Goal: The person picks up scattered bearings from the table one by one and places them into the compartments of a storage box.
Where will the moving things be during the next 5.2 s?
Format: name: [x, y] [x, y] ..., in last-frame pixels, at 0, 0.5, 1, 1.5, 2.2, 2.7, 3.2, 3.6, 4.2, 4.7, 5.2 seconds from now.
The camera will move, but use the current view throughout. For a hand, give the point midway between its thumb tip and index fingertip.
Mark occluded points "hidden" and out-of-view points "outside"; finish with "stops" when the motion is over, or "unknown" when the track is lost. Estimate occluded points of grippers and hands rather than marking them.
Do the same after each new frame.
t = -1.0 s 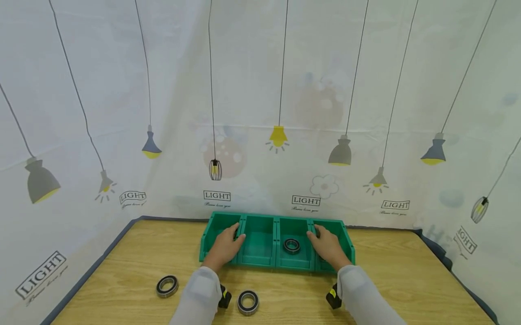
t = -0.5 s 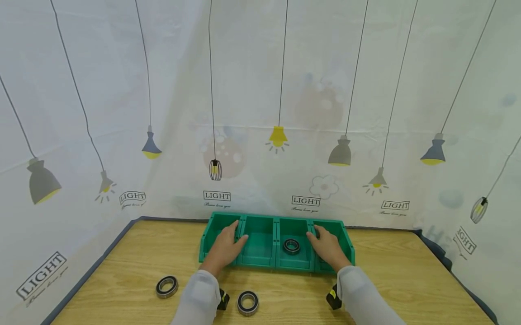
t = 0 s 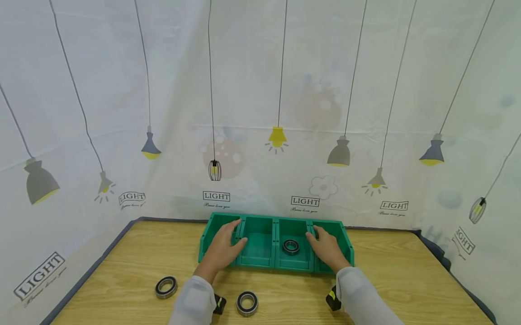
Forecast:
black and silver ball bearing: [247, 303] [247, 303] [247, 303] [247, 303] [247, 303] [246, 302] [248, 301] [252, 281] [251, 259] [253, 246] [256, 241]
left hand: [246, 225] [262, 238] [267, 256] [262, 285] [255, 300] [255, 300] [257, 298] [260, 276] [260, 254] [260, 240] [263, 237]

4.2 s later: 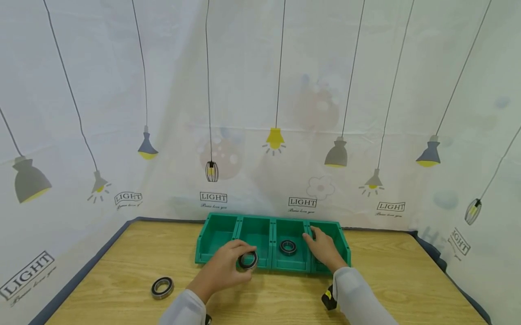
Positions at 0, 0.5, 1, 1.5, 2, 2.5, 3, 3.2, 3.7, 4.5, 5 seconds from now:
black and silver ball bearing: [247, 260] [250, 246] [253, 242] [256, 239] [259, 238] hidden hidden hidden hidden hidden hidden
left hand: [257, 254] [257, 240] [260, 237] [263, 233] [264, 233] [264, 234] [264, 235] [263, 238] [263, 240] [262, 241] [265, 236]

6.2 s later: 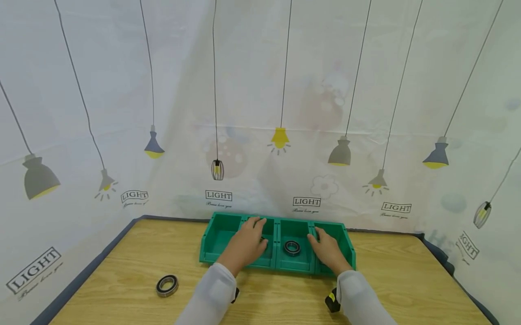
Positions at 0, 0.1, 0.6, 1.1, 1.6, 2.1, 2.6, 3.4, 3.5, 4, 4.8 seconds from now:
black and silver ball bearing: [167, 285] [167, 285] [167, 285] [167, 285] hidden hidden hidden [168, 284] [168, 284] [168, 283] [174, 275]
left hand: [268, 226] [267, 226] [260, 227] [246, 229] [224, 233] [206, 246] [192, 261] [184, 278] [183, 278] [183, 279] [189, 271]

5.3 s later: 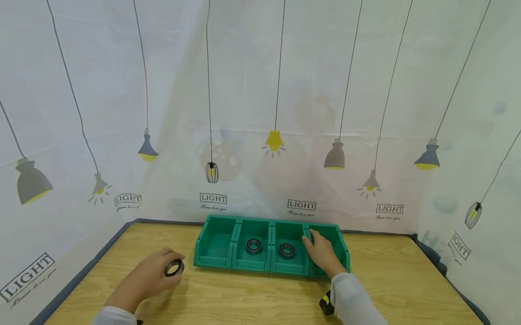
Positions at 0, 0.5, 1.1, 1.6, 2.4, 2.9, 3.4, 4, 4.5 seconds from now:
black and silver ball bearing: [173, 268] [183, 258] [195, 251] [204, 246] [216, 241] [219, 238] [223, 237] [224, 238] hidden
left hand: [188, 263] [196, 251] [208, 244] [216, 240] [227, 235] stops

